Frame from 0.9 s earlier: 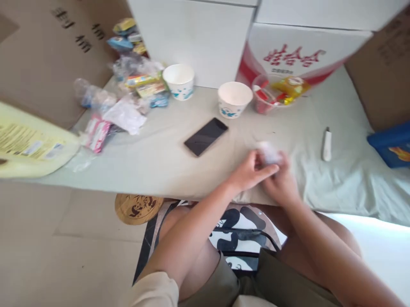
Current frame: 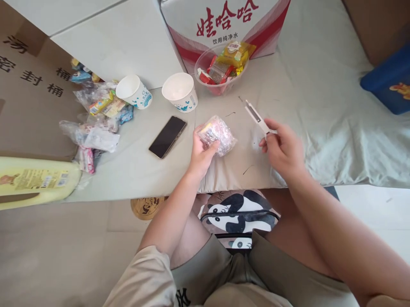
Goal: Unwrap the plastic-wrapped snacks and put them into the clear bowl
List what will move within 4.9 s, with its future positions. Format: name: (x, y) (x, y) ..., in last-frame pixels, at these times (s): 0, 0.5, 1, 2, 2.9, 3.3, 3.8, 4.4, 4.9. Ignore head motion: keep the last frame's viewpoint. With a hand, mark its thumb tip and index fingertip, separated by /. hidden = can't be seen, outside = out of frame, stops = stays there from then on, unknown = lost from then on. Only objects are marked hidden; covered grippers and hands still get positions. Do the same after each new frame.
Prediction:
clear plastic wrap: (218, 135) (199, 135) (205, 149) (222, 165) (221, 156) (210, 138) (201, 150) (212, 162) (219, 165)
pink and yellow snack packets: (216, 135) (202, 133) (217, 150) (227, 152) (284, 128) (231, 56) (219, 67) stops
white utility knife: (258, 119) (251, 122) (274, 109) stops
left hand: (220, 140)/(207, 127) (198, 136)/(184, 124) (189, 133)/(193, 140) (200, 168)/(204, 164) (196, 140)/(198, 146) (194, 142)/(195, 149) (186, 153)/(185, 139) (177, 169)/(179, 168) (202, 162)/(207, 164)
right hand: (270, 135)/(261, 122) (258, 141)/(247, 130) (230, 161)/(225, 155) (240, 170)/(238, 171) (252, 138)/(250, 139) (204, 63)/(221, 27) (232, 156)/(233, 157) (260, 161)/(262, 175) (236, 169)/(235, 171)

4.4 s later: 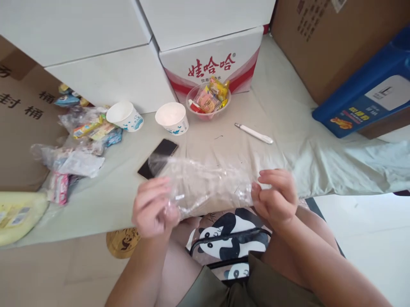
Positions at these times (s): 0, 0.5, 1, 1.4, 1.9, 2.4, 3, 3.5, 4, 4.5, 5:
clear plastic wrap: (208, 183) (214, 185) (207, 176) (207, 178) (216, 172) (221, 177) (236, 204) (233, 172) (235, 188) (230, 177) (237, 188)
left hand: (176, 193)/(177, 192) (197, 183)/(202, 185) (185, 194)/(192, 194) (190, 200)/(192, 199) (179, 176)/(176, 175) (188, 181)/(183, 163) (201, 183)/(206, 170) (228, 174)/(227, 168) (216, 170)/(218, 176) (223, 175)/(220, 166) (211, 171)/(214, 176)
right hand: (251, 179)/(254, 192) (229, 188)/(228, 190) (233, 194)/(222, 188) (232, 189)/(229, 188) (257, 166)/(254, 178) (253, 172)/(253, 157) (239, 189)/(236, 168) (237, 168)/(237, 165) unknown

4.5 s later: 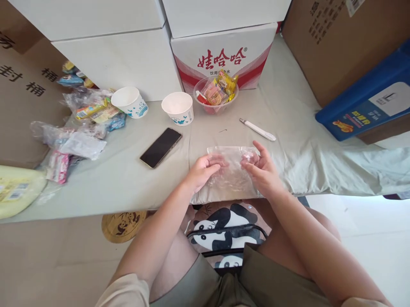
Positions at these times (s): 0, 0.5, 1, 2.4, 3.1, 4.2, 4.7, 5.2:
clear plastic wrap: (231, 169) (238, 178) (212, 176) hidden hidden hidden hidden hidden
clear plastic wrap: (92, 104) (92, 104) (92, 104) (92, 104) (223, 142) (223, 165) (225, 164) (218, 157)
yellow and brown snack packets: (94, 109) (94, 109) (94, 109) (94, 109) (218, 150) (223, 162) (224, 160) (216, 153)
left hand: (225, 166)/(222, 158) (214, 161)/(216, 167) (210, 179)/(214, 162) unknown
right hand: (242, 163)/(248, 145) (263, 166)/(259, 174) (207, 176)/(214, 168) (96, 122)/(109, 123) (207, 181)/(197, 173) (240, 166)/(231, 167) (232, 163)/(230, 165) (230, 170)/(228, 173)

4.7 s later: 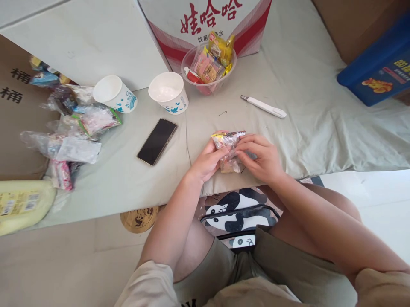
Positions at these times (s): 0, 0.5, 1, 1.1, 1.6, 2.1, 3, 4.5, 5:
white utility knife: (265, 107) (265, 107) (265, 107) (265, 107) (241, 126) (233, 134) (253, 124) stops
clear plastic wrap: (229, 150) (220, 143) (232, 149) (227, 143) (203, 131) (175, 123) (221, 140) (219, 168) (245, 156)
yellow and brown snack packets: (227, 146) (218, 139) (230, 146) (225, 141) (200, 131) (173, 131) (224, 148) (229, 164) (219, 118)
left hand: (234, 146)/(228, 133) (227, 138)/(217, 126) (242, 158)/(233, 136) (236, 152)/(225, 131) (207, 135)/(189, 121) (173, 121)/(165, 111) (190, 140)/(185, 132) (209, 142)/(205, 151) (196, 143)/(194, 150)
right hand: (236, 152)/(233, 154) (234, 160)/(232, 163) (243, 151)/(242, 140) (256, 137)/(255, 124) (260, 126)/(253, 130) (248, 136)/(246, 144) (257, 139)/(250, 137) (237, 167)/(225, 151) unknown

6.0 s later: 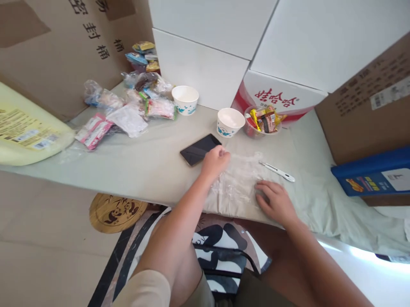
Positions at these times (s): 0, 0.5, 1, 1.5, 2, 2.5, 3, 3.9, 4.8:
clear plastic wrap: (238, 182) (257, 176) (264, 173) (258, 174) (257, 211) (260, 188) (264, 191) (267, 189) (269, 192)
left hand: (228, 155)/(229, 156) (240, 175)/(241, 177) (239, 169)/(234, 163) (232, 164)/(232, 155) (241, 178)/(250, 171) (255, 185)/(256, 163) (260, 179)/(251, 168) (268, 178)/(264, 179) (262, 170)/(258, 183)
right hand: (258, 196)/(254, 191) (274, 198)/(271, 197) (292, 195)/(292, 191) (285, 190)/(291, 178) (268, 211)/(265, 198) (272, 191)/(270, 193) (279, 186)/(278, 190) (276, 187)/(274, 185) (288, 182)/(281, 189)

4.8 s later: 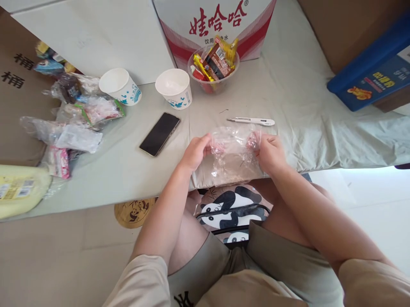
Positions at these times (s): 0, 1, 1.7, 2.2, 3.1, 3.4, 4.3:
clear plastic wrap: (232, 153) (230, 137) (231, 153) (235, 141) hidden hidden hidden
left hand: (214, 135)/(218, 149) (226, 144)/(221, 135) (219, 150)/(216, 146) (237, 148)/(229, 138) (188, 96)/(189, 92) (186, 99)/(191, 99) (114, 126)/(106, 114)
right hand: (250, 134)/(248, 144) (243, 142)/(245, 138) (245, 147)/(248, 142) (240, 144)/(242, 146) (226, 145)/(224, 148) (226, 143)/(223, 147) (218, 159)/(218, 161)

